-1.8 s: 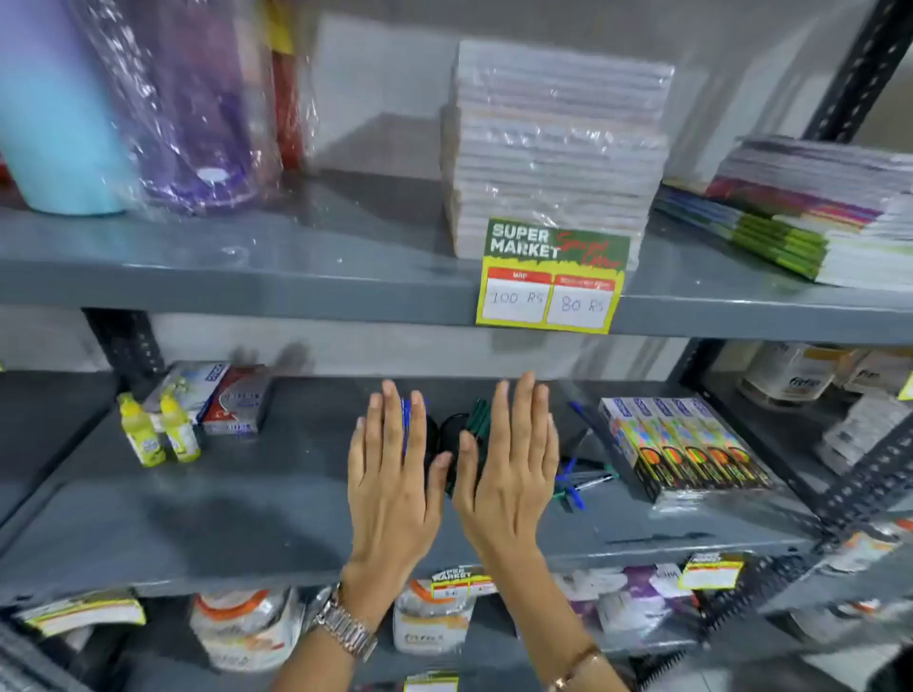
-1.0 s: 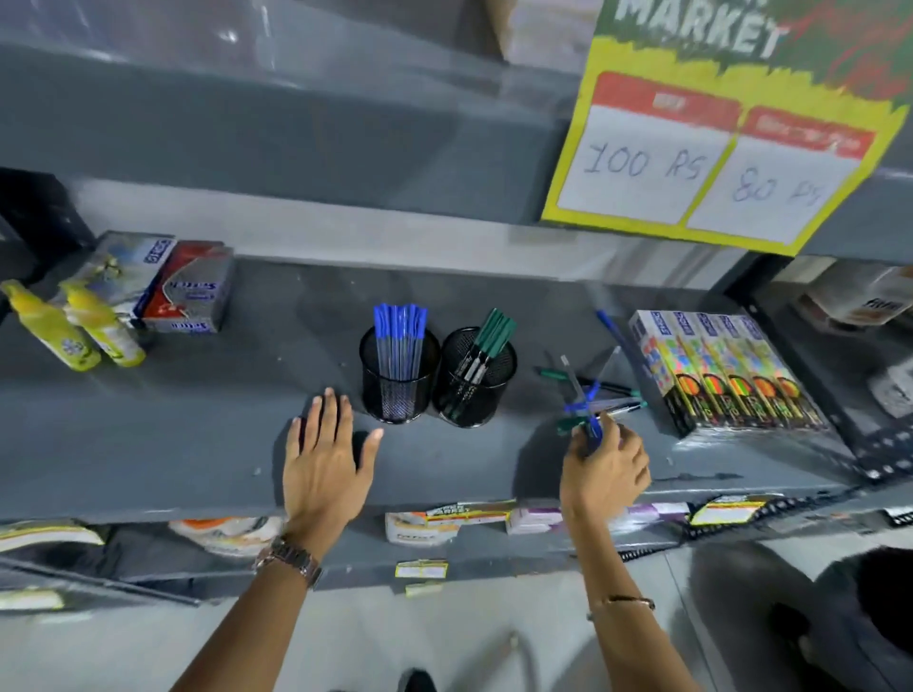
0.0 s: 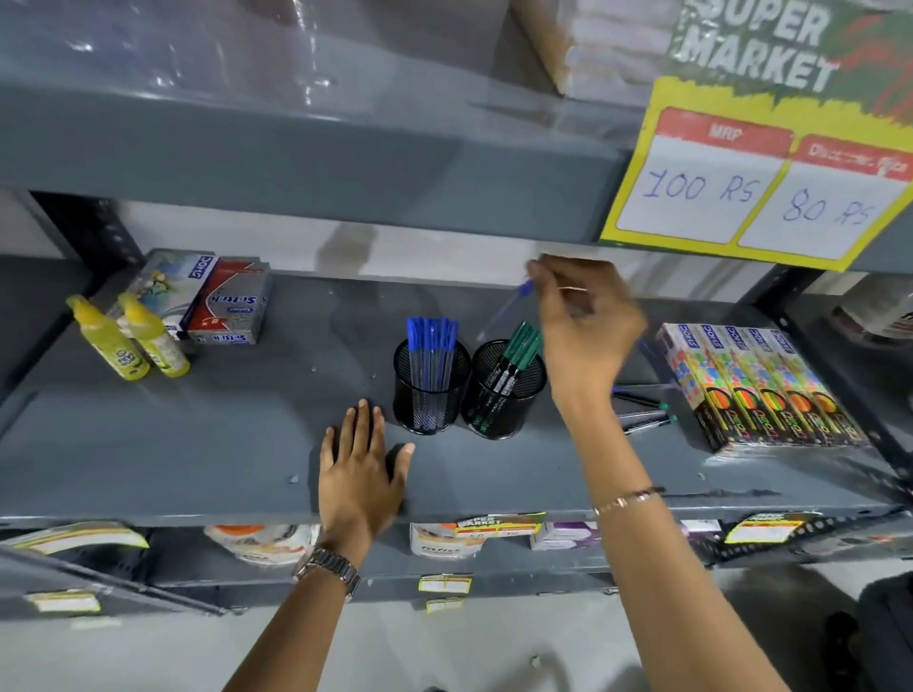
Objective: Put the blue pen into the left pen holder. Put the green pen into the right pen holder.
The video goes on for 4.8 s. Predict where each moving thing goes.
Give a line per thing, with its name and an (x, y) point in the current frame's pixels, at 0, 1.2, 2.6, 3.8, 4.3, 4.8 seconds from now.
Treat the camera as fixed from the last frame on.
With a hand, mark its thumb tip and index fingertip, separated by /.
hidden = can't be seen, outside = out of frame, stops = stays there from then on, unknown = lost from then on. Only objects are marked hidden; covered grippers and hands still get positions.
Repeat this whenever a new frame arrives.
blue pen: hidden (607, 424) (442, 363) hidden hidden hidden
blue pen: (628, 383) (628, 383) (628, 383) (628, 379) (599, 324) (442, 362)
right hand: (539, 265)/(545, 255) (571, 428)/(577, 409) (425, 324)/(434, 328) (586, 371)/(583, 368) (625, 267)/(633, 270) (434, 323)/(441, 327)

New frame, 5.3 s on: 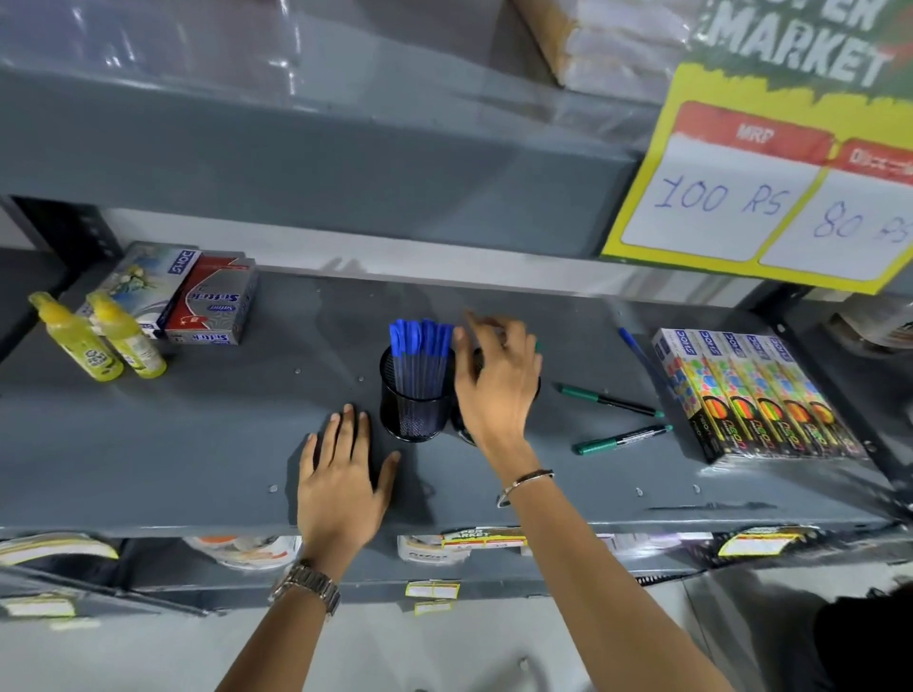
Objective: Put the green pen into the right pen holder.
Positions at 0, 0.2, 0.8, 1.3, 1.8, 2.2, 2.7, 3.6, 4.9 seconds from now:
blue pen: (641, 355) (641, 355) (613, 357) (593, 358) (536, 309) (427, 363) hidden hidden hidden
green pen: (609, 401) (609, 401) (609, 401) (609, 401) (609, 401) (609, 401) (609, 401) (620, 408) (506, 372)
right hand: (463, 332)/(469, 315) (569, 330)/(585, 320) (597, 351)/(618, 344) (589, 359)/(594, 344) (557, 267)/(569, 265) (428, 343)/(438, 310) (421, 346)/(424, 309) (576, 390)/(582, 381) (538, 337)/(564, 333)

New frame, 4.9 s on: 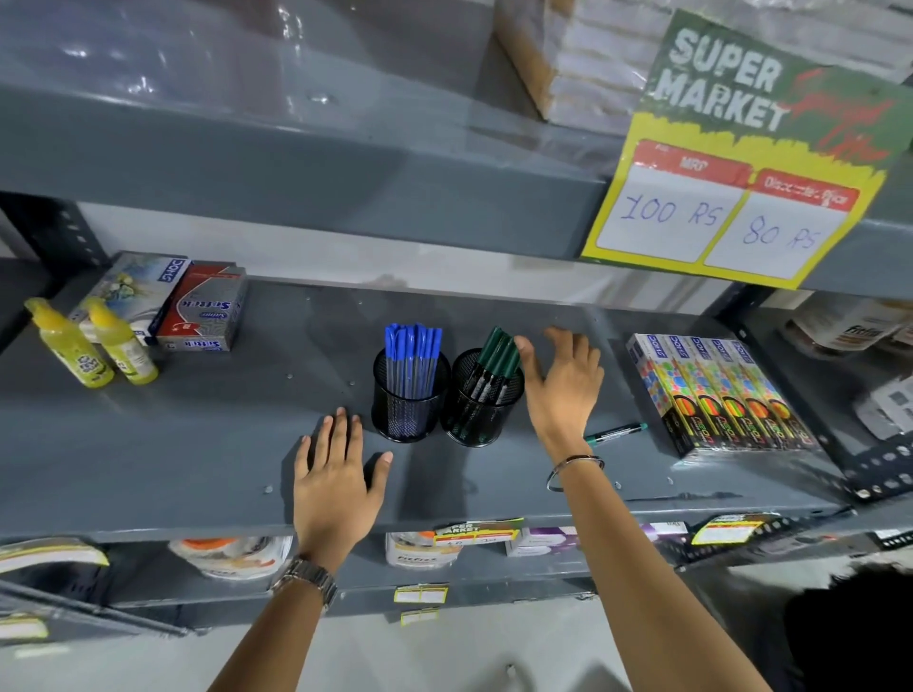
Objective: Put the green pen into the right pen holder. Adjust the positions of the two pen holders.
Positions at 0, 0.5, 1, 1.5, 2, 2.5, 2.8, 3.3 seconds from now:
green pen: (605, 435) (604, 440) (597, 386) (518, 364) (492, 381) hidden hidden hidden
left hand: (385, 446)/(351, 430) (390, 449)/(350, 429) (391, 450)/(350, 428) (389, 448)/(350, 426) (386, 453)/(351, 424) (400, 444)/(341, 402) (430, 423)/(348, 352) (433, 436)/(393, 371)
right hand: (522, 340)/(546, 336) (561, 458)/(568, 439) (602, 358)/(606, 353) (544, 315)/(545, 312) (506, 354)/(511, 337) (511, 410)/(552, 377) (459, 425)/(501, 363) (468, 439)/(510, 393)

